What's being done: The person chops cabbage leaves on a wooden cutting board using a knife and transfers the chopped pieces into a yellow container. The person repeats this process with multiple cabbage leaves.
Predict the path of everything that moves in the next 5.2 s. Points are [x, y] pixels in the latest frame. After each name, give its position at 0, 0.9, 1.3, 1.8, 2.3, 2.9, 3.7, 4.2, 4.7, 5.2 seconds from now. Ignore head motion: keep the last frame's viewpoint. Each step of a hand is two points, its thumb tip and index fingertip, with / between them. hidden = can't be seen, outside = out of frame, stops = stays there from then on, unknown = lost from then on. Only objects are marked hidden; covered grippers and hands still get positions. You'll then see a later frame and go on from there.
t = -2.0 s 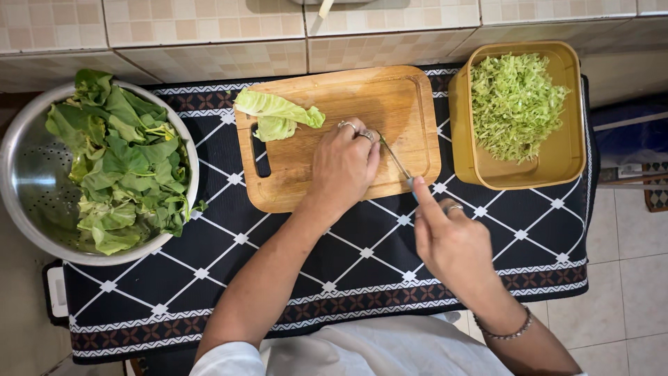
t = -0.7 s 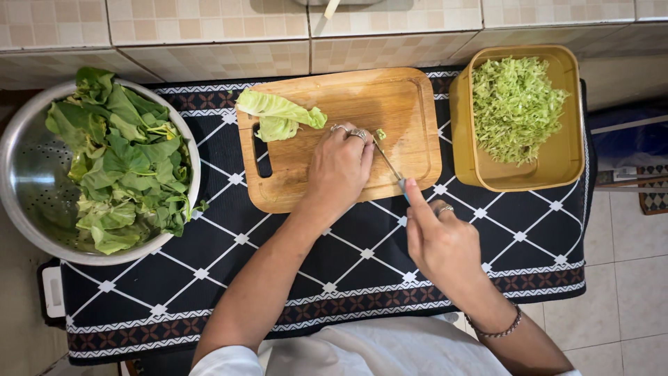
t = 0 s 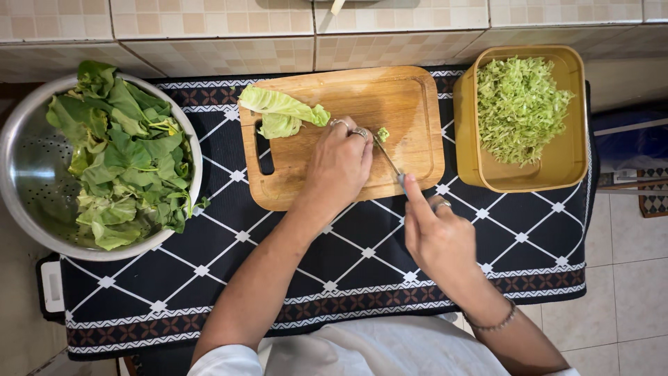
small knife with blue handle: [395, 167] [389, 163] [388, 166] [387, 164] [385, 166] [389, 172] [385, 171] [382, 172] [377, 166] [380, 163]
left hand: [369, 142]/[367, 142] [368, 146]/[364, 145] [364, 144]/[360, 144] [364, 145]/[360, 144] [364, 150]/[360, 148] [363, 143]/[358, 140] [360, 146]/[357, 143] stops
right hand: [409, 209]/[409, 176] [403, 202]/[404, 170] [403, 204]/[402, 172] [401, 202]/[401, 171] [400, 204]/[400, 173] [406, 214]/[405, 181] [402, 216]/[403, 183] [399, 215]/[399, 182] [392, 205]/[392, 173] [394, 201]/[394, 168]

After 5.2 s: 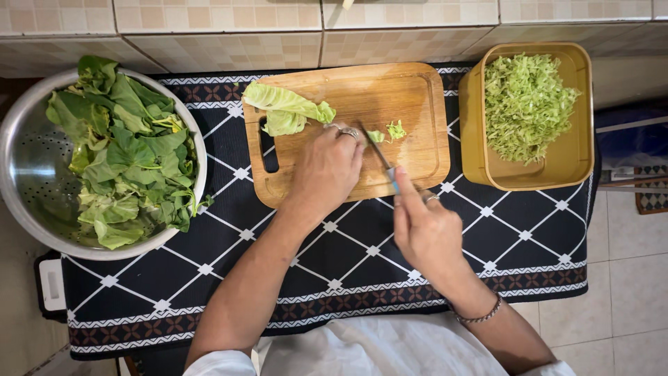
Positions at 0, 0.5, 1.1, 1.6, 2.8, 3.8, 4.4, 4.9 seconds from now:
right hand: [398, 201]/[399, 169] [409, 216]/[410, 182] [400, 203]/[401, 170] [403, 208]/[404, 175] [398, 206]/[399, 173] [400, 208]/[396, 177] [395, 200]/[396, 169] [394, 201]/[395, 170]

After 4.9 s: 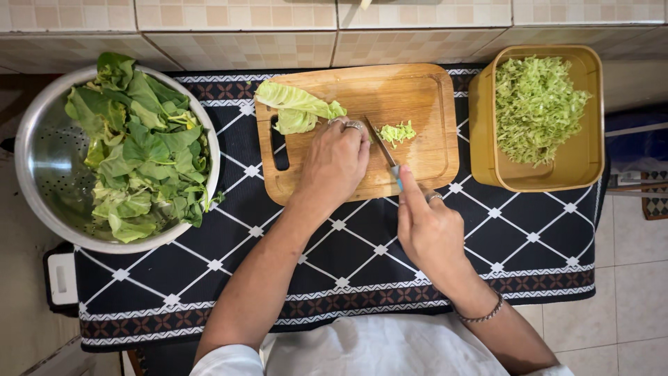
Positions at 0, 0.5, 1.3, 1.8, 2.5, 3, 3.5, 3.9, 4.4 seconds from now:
small knife with blue handle: [388, 158] [392, 162] [386, 160] [384, 164] [378, 167] [377, 161] [378, 165] [372, 164] [382, 163]
rolled cabbage leaf: hidden hidden hidden [361, 145] [359, 148] [357, 150] [355, 152] [352, 152] [348, 152]
left hand: [367, 140]/[361, 137] [364, 142]/[360, 141] [361, 145]/[357, 145] [355, 147]/[355, 143] [354, 146]/[355, 145] [350, 148]/[348, 147] [346, 147]/[349, 148] [346, 147]/[345, 149] [339, 147]/[343, 147]
right hand: [403, 198]/[405, 167] [406, 202]/[408, 171] [401, 199]/[402, 167] [403, 204]/[401, 173] [395, 202]/[394, 170] [391, 199]/[392, 165] [394, 203]/[394, 171] [388, 202]/[388, 170] [400, 198]/[400, 168]

